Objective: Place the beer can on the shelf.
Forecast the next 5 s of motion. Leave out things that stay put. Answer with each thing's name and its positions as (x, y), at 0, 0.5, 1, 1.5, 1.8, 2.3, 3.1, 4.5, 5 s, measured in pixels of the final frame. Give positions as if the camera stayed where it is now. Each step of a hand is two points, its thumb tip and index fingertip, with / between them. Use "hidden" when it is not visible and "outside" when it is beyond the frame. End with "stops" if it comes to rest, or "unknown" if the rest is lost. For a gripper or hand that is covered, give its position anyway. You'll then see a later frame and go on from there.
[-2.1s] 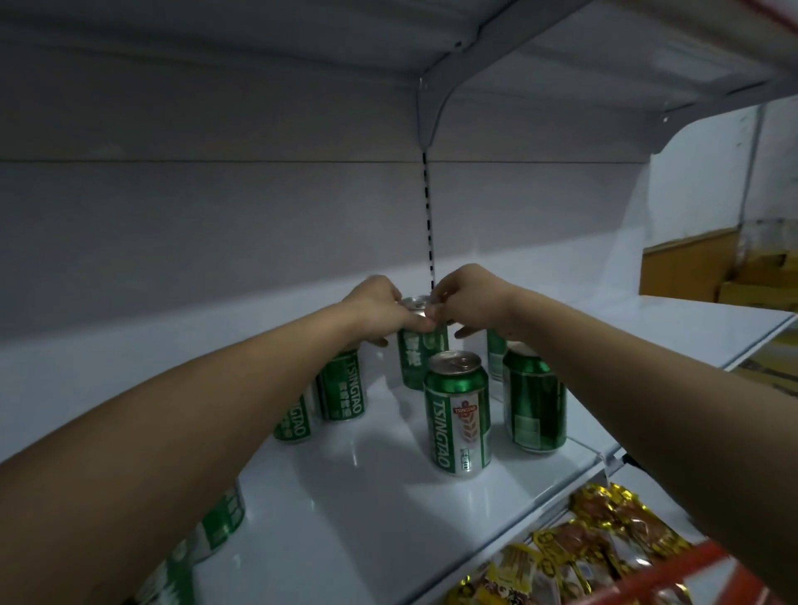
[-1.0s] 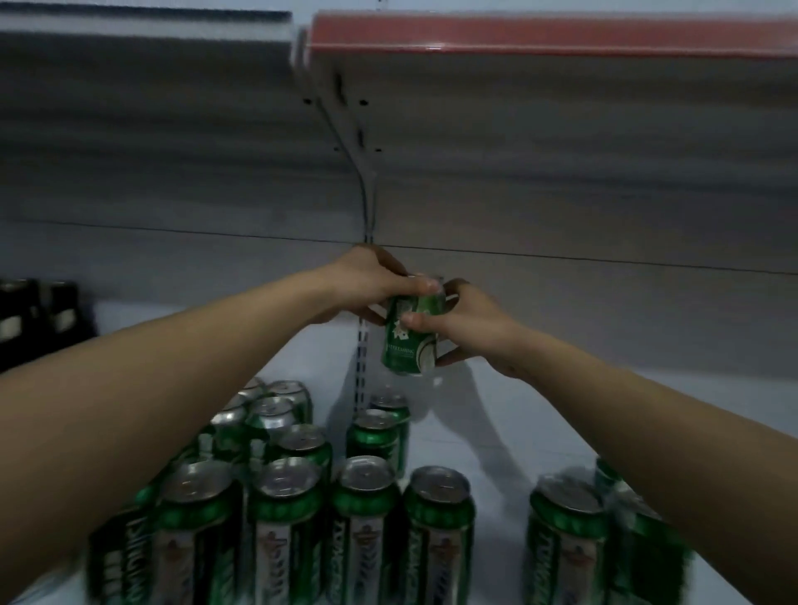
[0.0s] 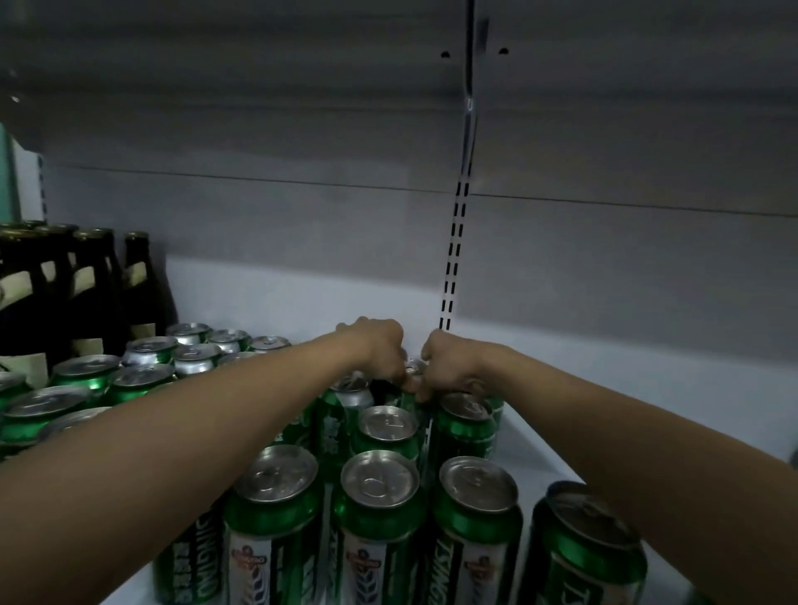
left hand: (415, 387)/(397, 368) (541, 307)/(504, 313) outside outside outside outside outside outside outside
right hand: (415, 398)/(426, 374) (544, 308)/(556, 327) outside outside outside outside outside outside outside

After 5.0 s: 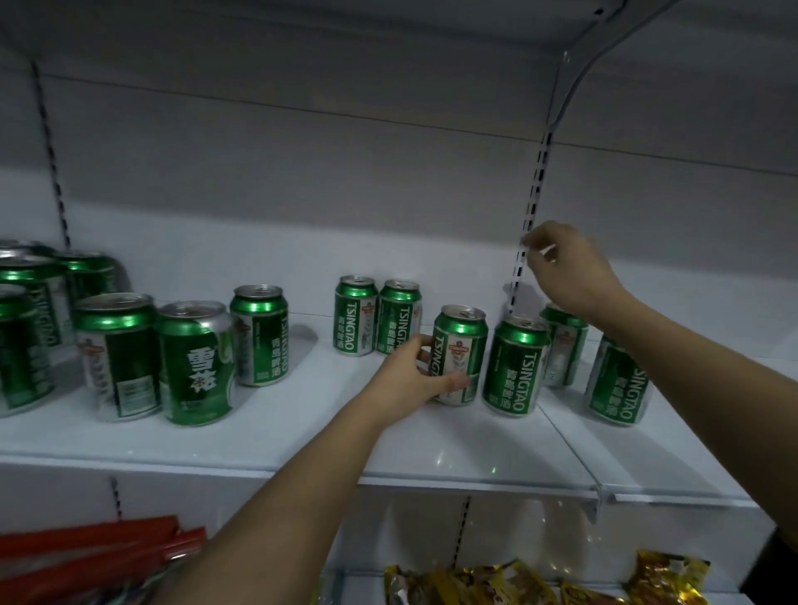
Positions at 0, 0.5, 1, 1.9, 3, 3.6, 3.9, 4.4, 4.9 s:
green Snow beer can with silver top: (196, 362) (196, 362) (196, 365) (100, 298) outside outside outside stops
green Tsingtao beer can: (118, 357) (118, 357) (118, 357) (118, 357) (118, 357) (118, 357) (118, 357) (118, 357) (141, 360)
left hand: (468, 380)/(444, 344) (375, 401)/(378, 398) (186, 422)/(148, 355) (109, 359)/(73, 251) outside outside outside outside (53, 486)/(70, 431)
right hand: (533, 247)/(525, 237) (378, 336)/(360, 340) (203, 372)/(218, 354) (73, 319)/(119, 261) outside outside outside outside (102, 299)/(103, 306)

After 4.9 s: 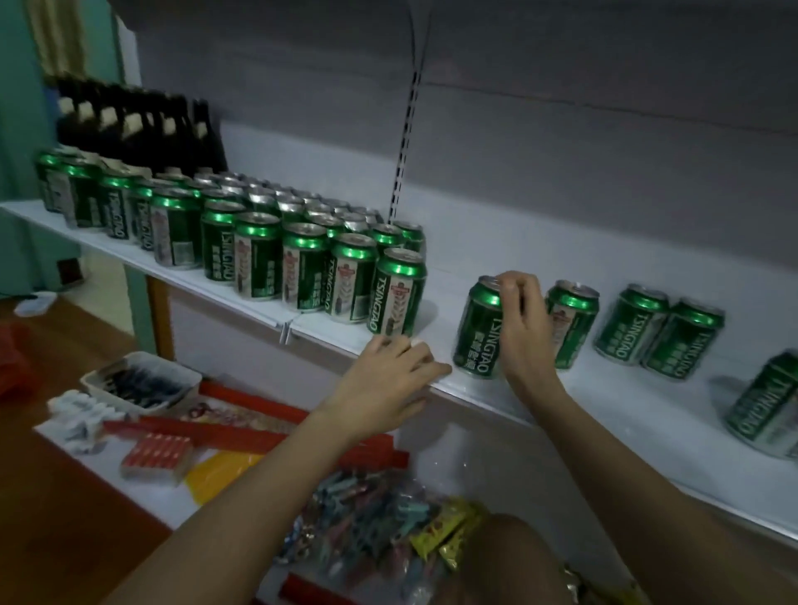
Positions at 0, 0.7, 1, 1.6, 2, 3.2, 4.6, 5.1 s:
green Tsingtao beer can: (484, 327) (472, 316) (472, 319) (475, 319) (474, 319) (462, 312) stops
left hand: (427, 401)/(443, 368) (419, 372)/(436, 365) (409, 385)/(435, 371) (380, 358)/(416, 359) (376, 360)/(415, 355) (389, 224)/(400, 226) (389, 262)/(403, 255) (396, 257)/(413, 229)
right hand: (502, 281)/(492, 285) (437, 331)/(472, 294) (436, 336)/(469, 303) (438, 335)/(461, 308) (437, 334)/(460, 309) (411, 249)/(410, 244) (402, 245)/(402, 241) (412, 255)/(413, 227)

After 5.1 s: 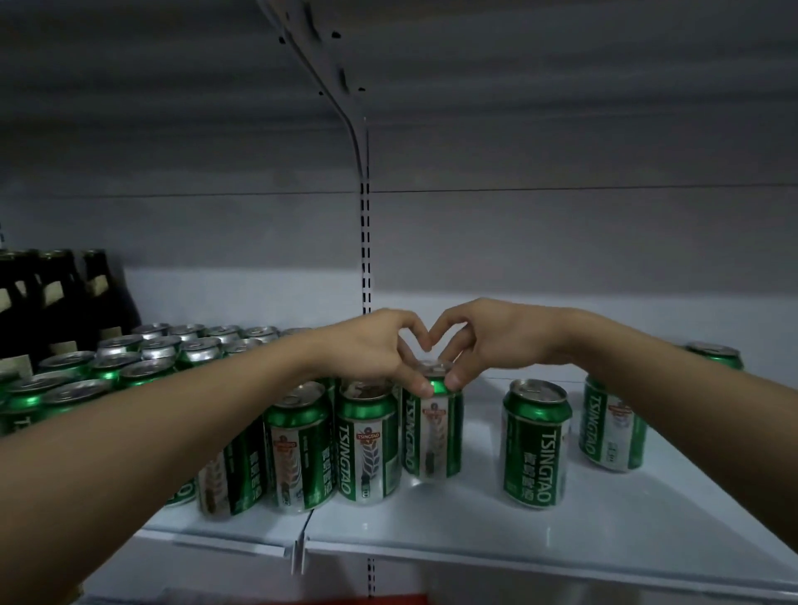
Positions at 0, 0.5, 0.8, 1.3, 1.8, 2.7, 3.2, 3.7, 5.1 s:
green Tsingtao beer can: (433, 422) (436, 345) (428, 352) (424, 372) (423, 372) (430, 374) stops
green Tsingtao beer can: (535, 443) (535, 443) (535, 443) (535, 443) (535, 443) (522, 441) (501, 420) (486, 402) (442, 381)
left hand: (431, 396)/(432, 351) (443, 321)/(430, 297) (433, 333)/(430, 316) (423, 351)/(424, 334) (420, 348)/(424, 334) (547, 406)/(519, 370) (532, 419)/(495, 374) (511, 446)/(465, 376) (454, 418)/(450, 360)
right hand: (448, 387)/(429, 349) (472, 325)/(458, 313) (437, 380)/(442, 354) (429, 392)/(443, 384) (451, 388)/(445, 377) (492, 354)/(471, 397) (511, 342)/(461, 385) (480, 375)/(469, 362) (471, 390)/(445, 388)

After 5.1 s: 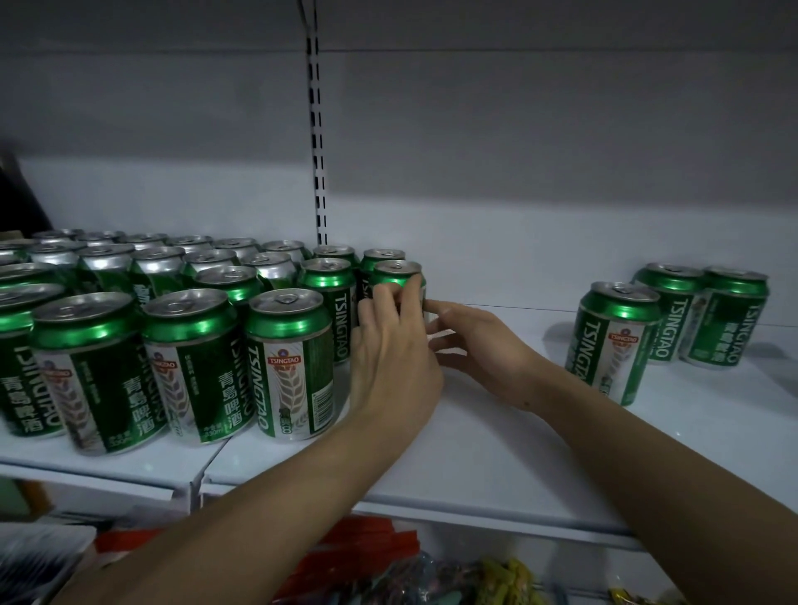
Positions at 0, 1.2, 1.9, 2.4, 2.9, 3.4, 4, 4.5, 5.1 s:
green Tsingtao beer can: (398, 299) (368, 320) stops
green Tsingtao beer can: (291, 364) hidden (289, 359) (449, 180) (443, 263) (434, 293) (436, 294) (424, 300) (424, 300)
left hand: (414, 346)/(413, 275) (366, 296)/(384, 277) (328, 305)/(324, 243) (450, 175)/(435, 107) (439, 248)/(426, 202) (427, 264)/(422, 254) (425, 262)/(427, 248) (424, 243)/(425, 232) (276, 283)/(291, 269)
right hand: (437, 313)/(408, 310) (420, 296)/(407, 313) (297, 377)/(304, 321) (450, 191)/(456, 171) (442, 272)/(451, 251) (426, 298)/(442, 274) (425, 300)/(448, 277) (462, 254)/(464, 237) (452, 247)/(438, 236)

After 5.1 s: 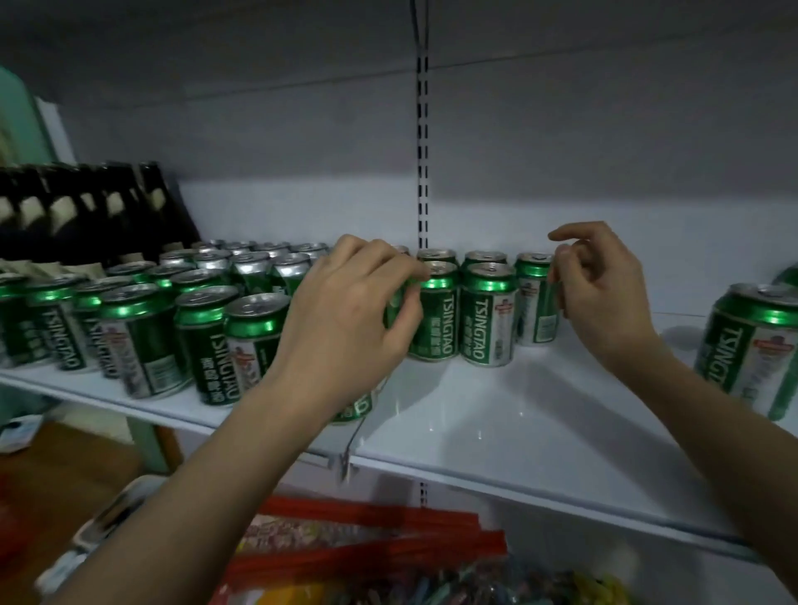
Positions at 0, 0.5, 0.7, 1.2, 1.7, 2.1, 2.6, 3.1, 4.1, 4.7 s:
green Tsingtao beer can: (353, 405) (328, 357) (331, 358) (349, 300) (559, 215) (555, 269) (554, 307) (555, 310) (526, 293) (526, 293)
green Tsingtao beer can: (360, 304) (360, 304) (360, 304) (360, 304) (360, 304) (360, 304) (360, 304) (360, 304) (360, 304) (347, 323)
left hand: (410, 285)/(418, 272) (355, 321)/(357, 269) (351, 341)/(360, 282) (379, 256)/(370, 204) (572, 170)/(538, 118) (560, 265)/(533, 215) (564, 297)/(536, 268) (557, 295)/(537, 270) (378, 235)/(372, 227) (373, 287)/(354, 258)
right hand: (563, 248)/(549, 238) (374, 342)/(377, 341) (340, 380)/(356, 350) (375, 324)/(386, 281) (558, 240)/(581, 194) (547, 291)/(569, 251) (546, 335)/(556, 303) (544, 324)/(562, 268) (461, 301)/(453, 308) (346, 338)/(368, 321)

